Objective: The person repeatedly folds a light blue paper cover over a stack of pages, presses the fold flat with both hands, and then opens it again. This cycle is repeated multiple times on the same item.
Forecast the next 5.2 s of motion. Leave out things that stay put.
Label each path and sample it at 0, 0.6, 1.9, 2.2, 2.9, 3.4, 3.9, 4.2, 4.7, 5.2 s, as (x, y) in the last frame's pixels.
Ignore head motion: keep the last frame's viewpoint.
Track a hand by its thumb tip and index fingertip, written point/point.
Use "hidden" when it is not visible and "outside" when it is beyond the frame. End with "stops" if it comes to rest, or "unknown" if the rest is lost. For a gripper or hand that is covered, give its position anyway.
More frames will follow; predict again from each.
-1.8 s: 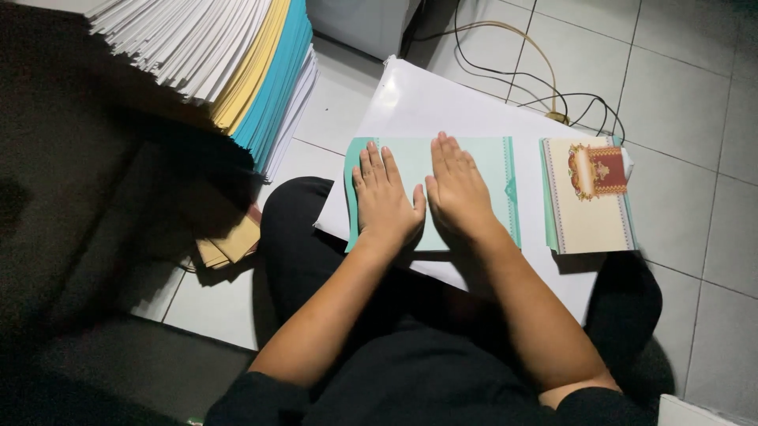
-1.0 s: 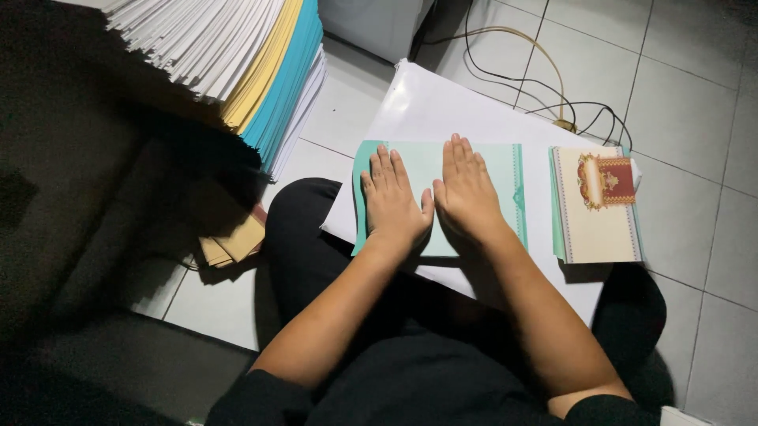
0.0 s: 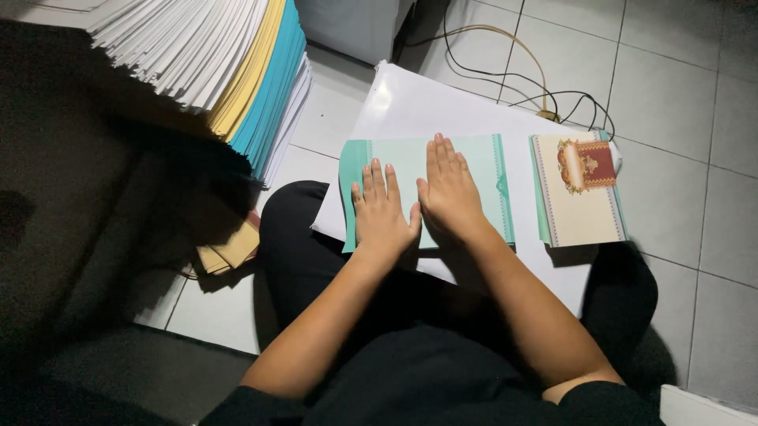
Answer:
stack of unfolded mint-green cards: (425, 193) (425, 193) (399, 193) (411, 202) (445, 193) (447, 191) (444, 181) (441, 190) (439, 192) (435, 194)
left hand: (418, 207)/(387, 169) (406, 183)/(376, 152) (317, 170)/(308, 147) (326, 175)/(310, 144) (361, 190)/(379, 151) (348, 215)/(351, 161) (351, 188)/(348, 165) (375, 182)/(362, 175) (430, 209)/(414, 177) (431, 210)/(417, 174)
right hand: (419, 181)/(431, 146) (415, 177)/(428, 142) (471, 189)/(496, 164) (489, 195)/(493, 178) (537, 207)/(575, 152) (527, 215)/(531, 181) (527, 191)/(528, 189) (496, 182)/(504, 185) (502, 186)/(507, 180) (472, 208)/(510, 169)

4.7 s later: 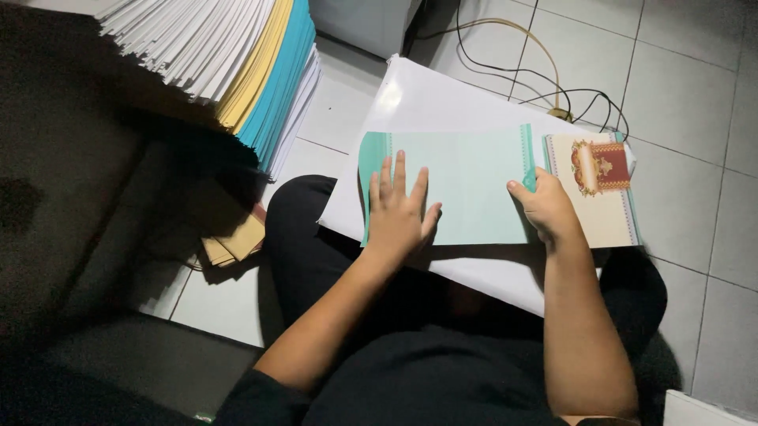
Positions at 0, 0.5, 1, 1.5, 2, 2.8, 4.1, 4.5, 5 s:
cream and mint card with red ornament: (592, 191) (592, 191) (592, 191) (592, 191) (591, 189) (565, 185) (460, 192) (453, 190) (452, 189)
left hand: (439, 204)/(424, 172) (439, 206)/(427, 168) (440, 207)/(429, 165) (441, 207)/(429, 166) (437, 205)/(423, 165) (466, 204)/(467, 193) (397, 192)/(396, 192) (392, 188)/(391, 190) (392, 188)/(391, 189)
right hand: (512, 183)/(517, 177) (482, 204)/(522, 165) (437, 180)/(449, 147) (446, 167)/(461, 135) (560, 199)/(574, 191) (589, 195)/(585, 203) (525, 212)/(548, 178) (459, 202)/(469, 168) (448, 200)/(456, 166)

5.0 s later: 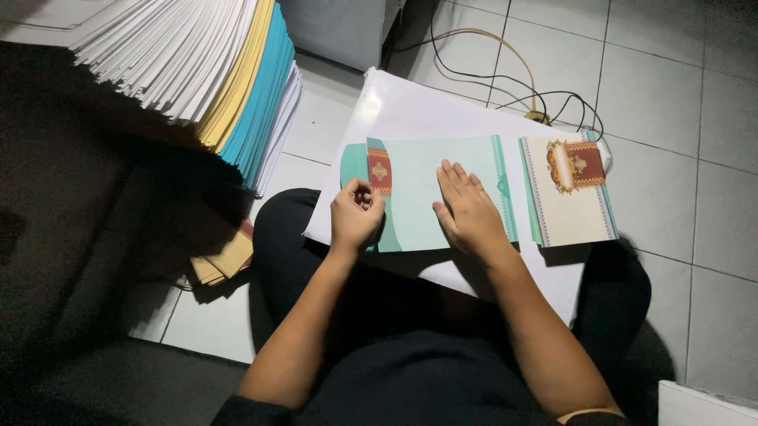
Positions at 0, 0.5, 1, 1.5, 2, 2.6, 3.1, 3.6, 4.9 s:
left hand: (376, 196)/(375, 197) (396, 215)/(361, 178) (364, 211)/(365, 181) (432, 206)/(410, 164) (423, 195)/(405, 156) (418, 195)/(401, 156) (424, 194)/(398, 157) (418, 181)/(390, 147) (412, 183)/(389, 149)
right hand: (432, 204)/(438, 171) (435, 204)/(438, 172) (436, 204)/(439, 172) (434, 199)/(436, 165) (437, 221)/(436, 186) (466, 171)/(487, 142) (426, 171)/(433, 139) (437, 219)/(440, 185) (427, 199)/(434, 164)

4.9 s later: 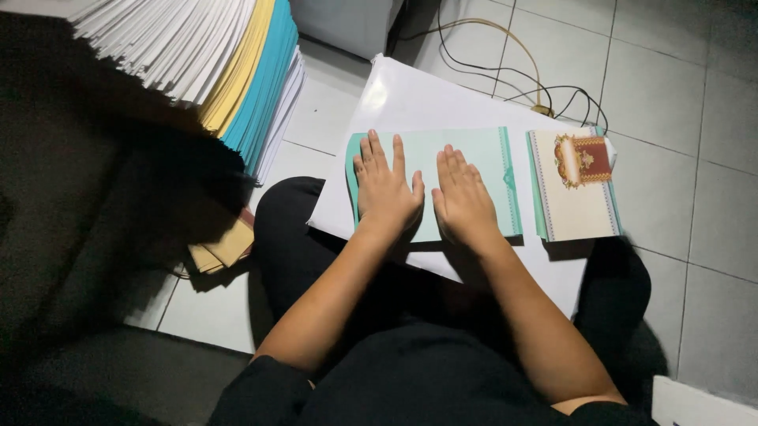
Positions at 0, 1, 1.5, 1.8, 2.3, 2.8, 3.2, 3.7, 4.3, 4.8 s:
cream and light blue card with red ornament: (573, 183) (573, 183) (573, 183) (573, 183) (575, 187) (560, 184) (509, 191) (436, 194) (445, 187) (443, 186)
left hand: (419, 174)/(396, 139) (407, 170)/(383, 140) (409, 171)/(384, 139) (405, 171)/(383, 139) (392, 181)/(397, 150) (401, 183)/(404, 157) (433, 190)/(448, 177) (423, 195)/(435, 207) (382, 186)/(379, 202) (381, 185)/(378, 201)
right hand: (432, 190)/(440, 155) (466, 155)/(483, 126) (431, 178)/(436, 141) (450, 184)/(459, 148) (533, 181)/(559, 175) (572, 170)/(570, 186) (552, 171)/(545, 192) (459, 188)/(442, 160) (491, 199)/(510, 161) (443, 196)/(446, 162)

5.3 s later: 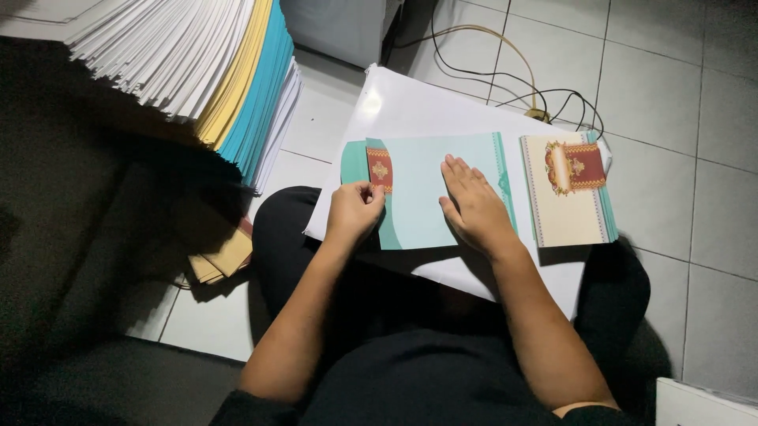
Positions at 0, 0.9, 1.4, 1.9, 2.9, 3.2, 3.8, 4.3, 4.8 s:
left hand: (380, 191)/(376, 205) (357, 205)/(335, 171) (374, 170)/(379, 139) (375, 167)/(370, 138) (387, 168)/(388, 139) (390, 166)/(387, 140) (396, 164)/(386, 142) (396, 179)/(383, 153) (413, 188)/(391, 156)
right hand: (439, 199)/(441, 166) (440, 198)/(434, 167) (438, 205)/(434, 181) (431, 253)/(436, 181) (408, 235)/(425, 181) (415, 171)/(429, 137) (419, 172)/(428, 138) (441, 196)/(443, 165) (442, 196)/(438, 166)

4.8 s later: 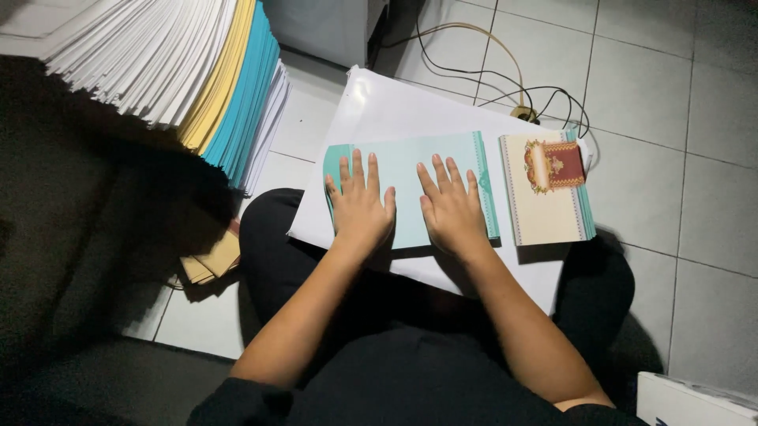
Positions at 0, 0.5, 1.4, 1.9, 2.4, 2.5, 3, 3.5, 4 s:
cream and mint card with red ornament: (544, 188) (544, 188) (544, 188) (539, 189) (465, 186) (439, 195) (408, 205) (423, 195) (421, 194)
left hand: (394, 189)/(372, 158) (407, 199)/(384, 158) (403, 202)/(381, 165) (392, 200)/(379, 170) (415, 208)/(418, 179) (410, 208)/(414, 203) (397, 212)/(400, 212) (367, 205)/(367, 215) (366, 204)/(364, 212)
right hand: (422, 197)/(418, 167) (426, 194)/(421, 165) (434, 206)/(431, 180) (509, 200)/(528, 193) (517, 198)/(519, 192) (488, 199)/(487, 200) (419, 206)/(397, 211) (476, 203)/(501, 172) (410, 207)/(415, 178)

